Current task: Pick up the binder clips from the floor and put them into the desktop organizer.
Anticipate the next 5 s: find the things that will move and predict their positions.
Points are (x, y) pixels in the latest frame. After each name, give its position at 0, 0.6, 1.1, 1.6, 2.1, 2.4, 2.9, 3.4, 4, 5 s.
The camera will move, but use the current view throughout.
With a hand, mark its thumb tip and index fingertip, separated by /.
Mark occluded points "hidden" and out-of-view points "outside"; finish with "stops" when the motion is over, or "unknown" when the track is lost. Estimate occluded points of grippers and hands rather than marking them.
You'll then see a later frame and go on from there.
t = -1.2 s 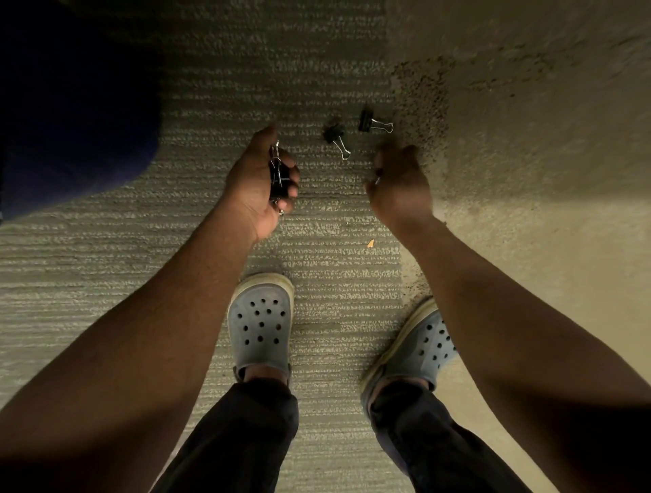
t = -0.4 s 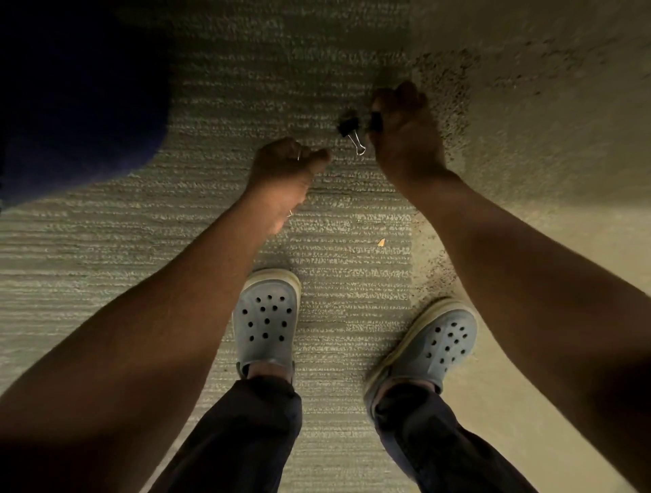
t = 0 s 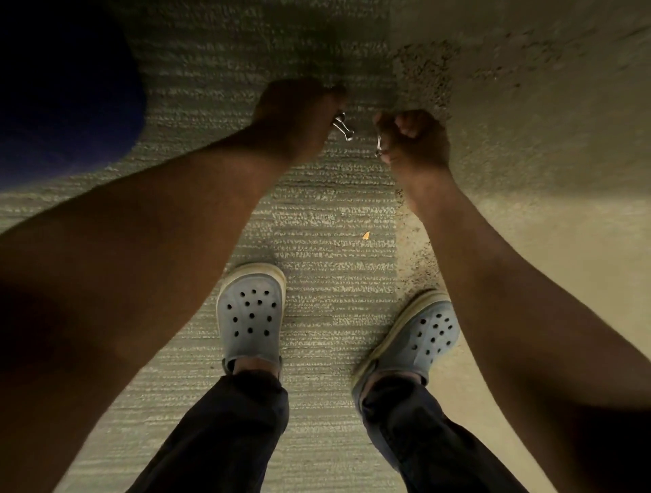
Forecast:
bunch of black binder clips: (286, 218) (314, 339) hidden hidden hidden hidden hidden hidden hidden hidden
left hand: (322, 115)/(340, 101) (418, 402)/(410, 397) unknown
right hand: (376, 116)/(385, 126) (400, 289)/(375, 340) unknown

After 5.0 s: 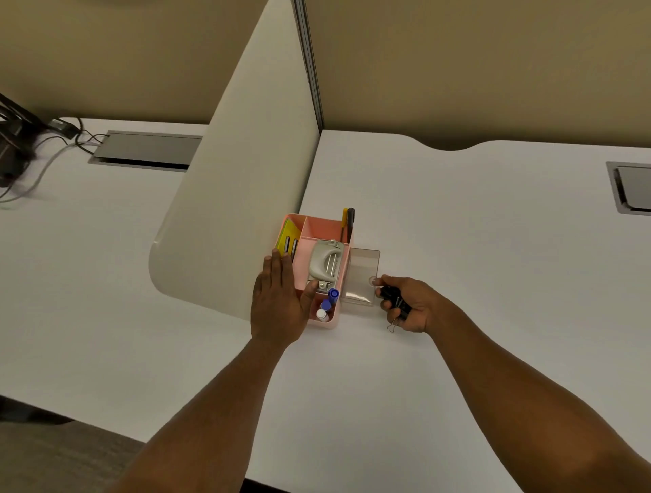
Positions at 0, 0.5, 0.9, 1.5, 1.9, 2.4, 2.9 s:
bunch of black binder clips: (395, 300) (401, 307) (415, 284) (370, 267) (363, 284) (363, 284) hidden
clear plastic organizer drawer: (361, 276) (366, 281) (364, 280) (364, 280) (364, 280) (364, 279) (346, 280)
right hand: (382, 280)/(371, 286) (387, 287)/(377, 294) (421, 259)/(409, 267) (386, 242)/(368, 242) (398, 241)/(389, 235) (386, 284)/(384, 278) (352, 277)/(345, 268)

